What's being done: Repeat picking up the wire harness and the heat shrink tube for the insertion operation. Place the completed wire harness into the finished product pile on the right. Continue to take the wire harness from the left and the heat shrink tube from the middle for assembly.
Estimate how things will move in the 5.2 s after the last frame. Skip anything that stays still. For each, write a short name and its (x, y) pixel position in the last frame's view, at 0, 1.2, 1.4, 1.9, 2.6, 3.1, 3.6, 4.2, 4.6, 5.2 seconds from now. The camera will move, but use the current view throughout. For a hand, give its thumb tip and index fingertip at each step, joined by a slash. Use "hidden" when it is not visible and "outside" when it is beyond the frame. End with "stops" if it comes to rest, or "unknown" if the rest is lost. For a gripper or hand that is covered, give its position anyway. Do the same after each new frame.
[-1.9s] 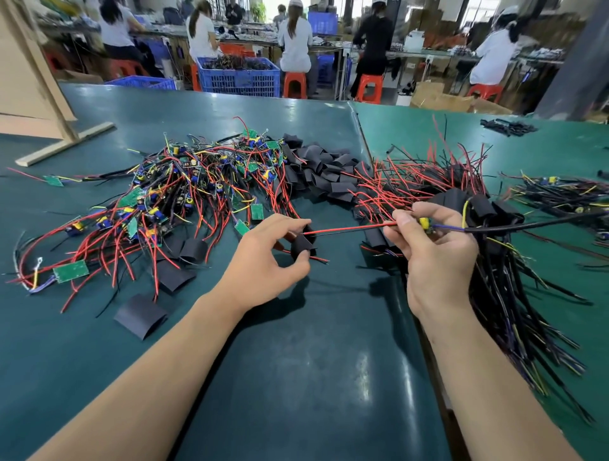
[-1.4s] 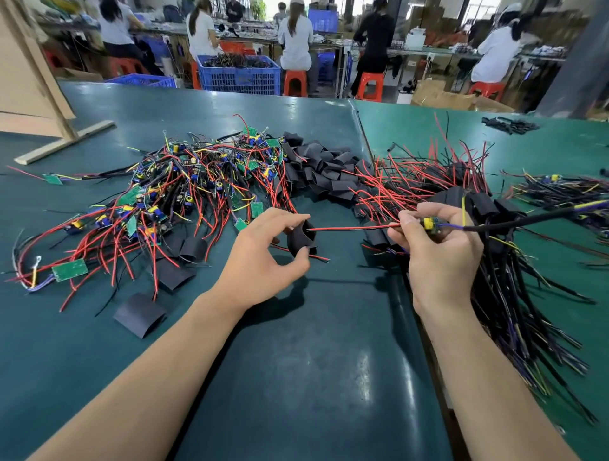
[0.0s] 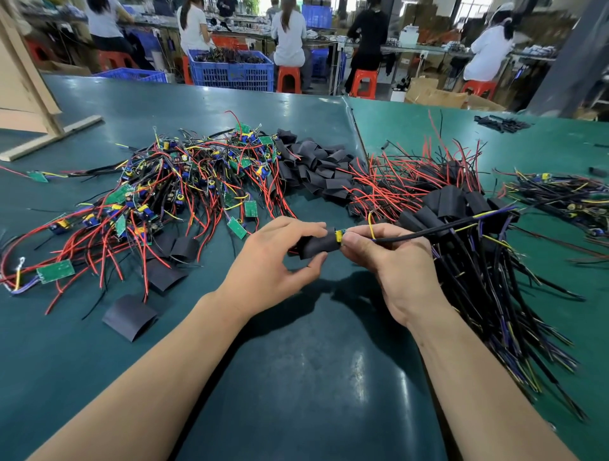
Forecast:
wire harness with small circuit board: (340, 237) (439, 188) (450, 202) (450, 202) (450, 202) (450, 202) (450, 202) hidden hidden hidden
black heat shrink tube: (319, 244) (433, 182) (450, 199) (450, 199) (450, 199) (450, 199) (450, 199) hidden hidden hidden
wire harness with small circuit board: (250, 208) (250, 208) (250, 208) (250, 208) (250, 208) (250, 208) (248, 201) (345, 138) (349, 223) (354, 243)
black heat shrink tube: hidden (304, 246) (304, 246) (304, 246) (285, 250) (260, 240) hidden hidden hidden (255, 215)
left hand: (320, 254)/(323, 229) (299, 221)/(292, 198) (296, 223)/(293, 201) (309, 246)/(307, 226) (289, 253)/(287, 234) (267, 243)/(263, 226) (232, 227)/(227, 208) (239, 237)/(230, 238) (233, 241)/(223, 239) (265, 223)/(257, 199)
right hand: (345, 238)/(347, 235) (428, 197)/(427, 198) (443, 201)/(426, 198) (352, 229)/(345, 227) (341, 243)/(333, 241) (322, 244)/(317, 249) (246, 209)/(248, 193) (341, 120)/(340, 120) (331, 228)/(341, 215) (333, 246)/(345, 240)

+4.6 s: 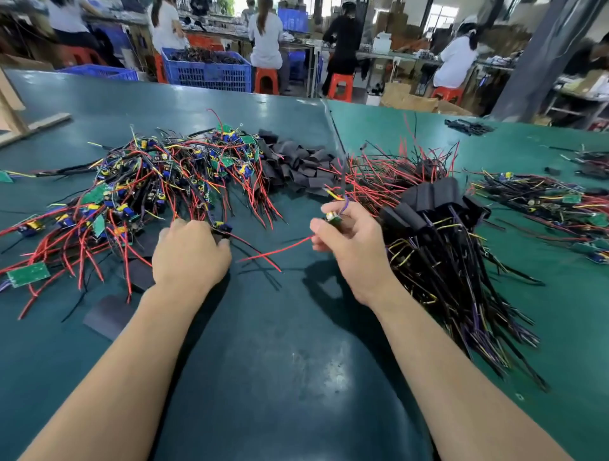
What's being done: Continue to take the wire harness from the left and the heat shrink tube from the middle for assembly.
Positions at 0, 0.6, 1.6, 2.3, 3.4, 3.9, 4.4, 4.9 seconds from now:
wire harness with small circuit board: (333, 219) (338, 238) (386, 215) (386, 215) (378, 219) (317, 233) stops
black heat shrink tube: hidden (242, 212) (280, 223) (277, 225) (280, 230) (300, 236) (302, 238) (306, 234)
left hand: (218, 240)/(206, 238) (250, 220)/(242, 197) (282, 238)/(277, 204) (281, 235)/(275, 204) (284, 239)/(280, 208) (305, 246)/(305, 220) stops
right hand: (315, 224)/(325, 211) (317, 242)/(329, 235) (366, 207)/(378, 203) (365, 210)/(377, 203) (352, 215)/(361, 209) (318, 232)/(331, 221) (316, 239)/(320, 225) (320, 232)/(324, 228)

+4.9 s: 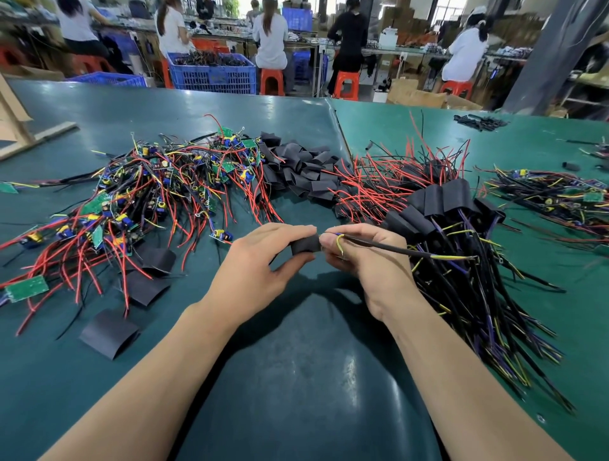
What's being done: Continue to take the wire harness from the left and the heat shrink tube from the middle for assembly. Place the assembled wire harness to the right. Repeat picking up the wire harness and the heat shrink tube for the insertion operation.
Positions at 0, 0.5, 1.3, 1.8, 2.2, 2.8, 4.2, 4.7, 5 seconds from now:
wire harness with small circuit board: (316, 242) (312, 239) (432, 185) (420, 202) (420, 202) (420, 202) hidden hidden hidden
black heat shrink tube: (305, 244) (301, 241) (427, 180) (417, 200) (417, 200) (417, 200) hidden hidden hidden
wire harness with small circuit board: (222, 235) (222, 235) hidden hidden hidden hidden (351, 223) (359, 219) (358, 225)
black heat shrink tube: (144, 288) (144, 288) (144, 288) (144, 288) (144, 288) (144, 288) (144, 288) (144, 288) (176, 285)
left hand: (310, 255)/(311, 228) (307, 250)/(303, 221) (279, 219)/(279, 207) (261, 225)/(262, 220) (263, 229)/(266, 223) (261, 229)/(263, 223) (287, 238)/(282, 240) (196, 248)/(174, 240) (195, 264)/(186, 245)
right hand: (321, 240)/(326, 235) (320, 235)/(323, 230) (420, 193)/(421, 191) (389, 195)/(373, 194) (406, 206)/(364, 203) (392, 204)/(354, 212) (354, 208)/(354, 204) (368, 211)/(369, 206) (364, 214)/(364, 209)

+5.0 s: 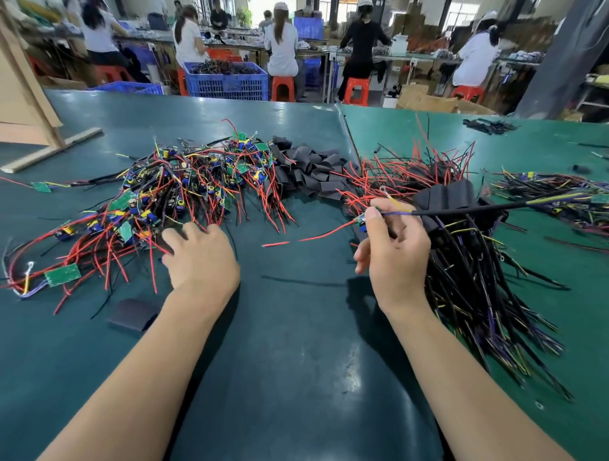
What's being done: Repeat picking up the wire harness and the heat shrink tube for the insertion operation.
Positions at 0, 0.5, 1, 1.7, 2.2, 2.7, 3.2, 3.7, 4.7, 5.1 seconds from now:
wire harness with small circuit board: (364, 220) (380, 215) (381, 221) (383, 212) (401, 204) (399, 209) (395, 205) (370, 228) (328, 234) (323, 236)
black heat shrink tube: (194, 276) (238, 273) (268, 262) (274, 254) (276, 233) (274, 225) (299, 247) (307, 251) (298, 244) (298, 243)
left hand: (213, 258)/(204, 240) (220, 260)/(225, 243) (271, 276)/(267, 255) (274, 267)/(280, 237) (278, 247)/(277, 219) (277, 239)/(275, 209) (291, 257)/(297, 239) (306, 270)/(315, 237) (306, 254)/(311, 224) (307, 252)/(311, 223)
right hand: (371, 210)/(370, 206) (390, 205)/(388, 201) (386, 209)/(393, 204) (368, 213)/(374, 205) (384, 205)/(389, 194) (383, 212)/(387, 201) (373, 196)/(381, 205) (377, 195)/(374, 233) (336, 233)/(330, 228) (327, 241)/(328, 234)

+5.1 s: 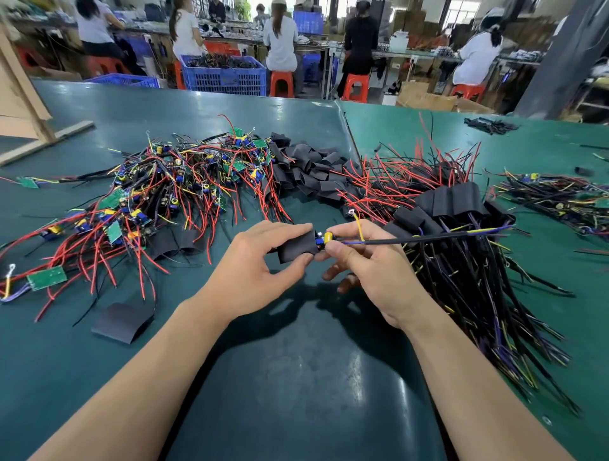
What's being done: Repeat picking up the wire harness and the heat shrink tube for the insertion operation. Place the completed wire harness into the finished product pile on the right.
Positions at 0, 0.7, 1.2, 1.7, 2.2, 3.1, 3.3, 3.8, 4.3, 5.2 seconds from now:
wire harness with small circuit board: (323, 240) (323, 238) (321, 243) (320, 250) (334, 236) (316, 244) (322, 245) (452, 172) (428, 197) (428, 197)
black heat shrink tube: (297, 247) (301, 246) (304, 253) (302, 255) (325, 239) (306, 249) (312, 248) (448, 169) (427, 195) (427, 195)
left hand: (306, 256)/(310, 225) (311, 255)/(312, 224) (312, 259)/(316, 230) (321, 264)/(321, 220) (316, 260)/(310, 228) (305, 260)/(312, 233) (311, 258)/(320, 229) (287, 223)/(285, 200) (280, 222)/(281, 210) (208, 222)/(202, 204)
right hand: (327, 245)/(328, 237) (329, 242)/(333, 239) (328, 246)/(330, 243) (322, 251)/(324, 245) (345, 230)/(348, 225) (323, 246)/(325, 240) (320, 245)/(322, 240) (441, 197)/(440, 186) (398, 204)/(386, 198) (341, 239)/(328, 232)

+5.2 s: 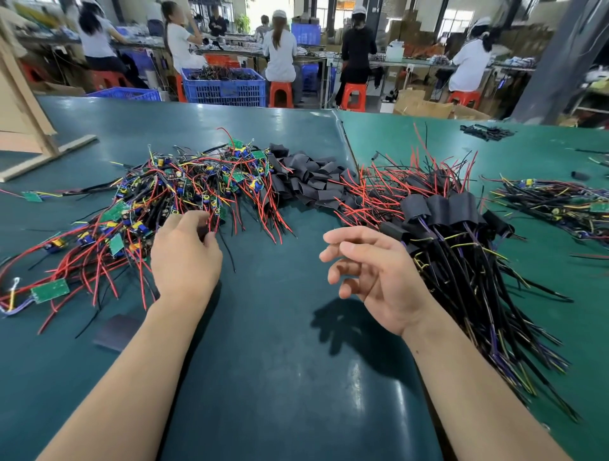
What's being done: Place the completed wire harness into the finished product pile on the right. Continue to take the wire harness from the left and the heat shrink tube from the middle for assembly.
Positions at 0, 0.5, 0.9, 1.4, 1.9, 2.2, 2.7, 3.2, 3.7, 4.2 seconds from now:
wire harness with small circuit board: hidden hidden hidden (321, 260) (377, 228) (374, 226) (371, 222) (375, 221) (371, 221) (357, 231)
black heat shrink tube: (188, 250) (188, 250) (188, 250) (188, 250) hidden hidden hidden (216, 249) (260, 264) (262, 272)
left hand: (208, 233)/(202, 215) (204, 238)/(200, 241) (193, 217)/(188, 218) (287, 236)/(290, 246) (222, 237)/(215, 229) (219, 245)/(208, 243) (213, 237)/(219, 226) (225, 246)/(211, 222) (254, 267)/(265, 254) (282, 280)/(276, 256)
right hand: (338, 248)/(325, 241) (336, 254)/(322, 246) (333, 256)/(317, 248) (311, 279)/(315, 235) (365, 218)/(366, 216) (362, 213)/(362, 223) (368, 215)/(360, 206) (368, 224)/(369, 212) (377, 210)/(351, 215) (362, 228)/(344, 219)

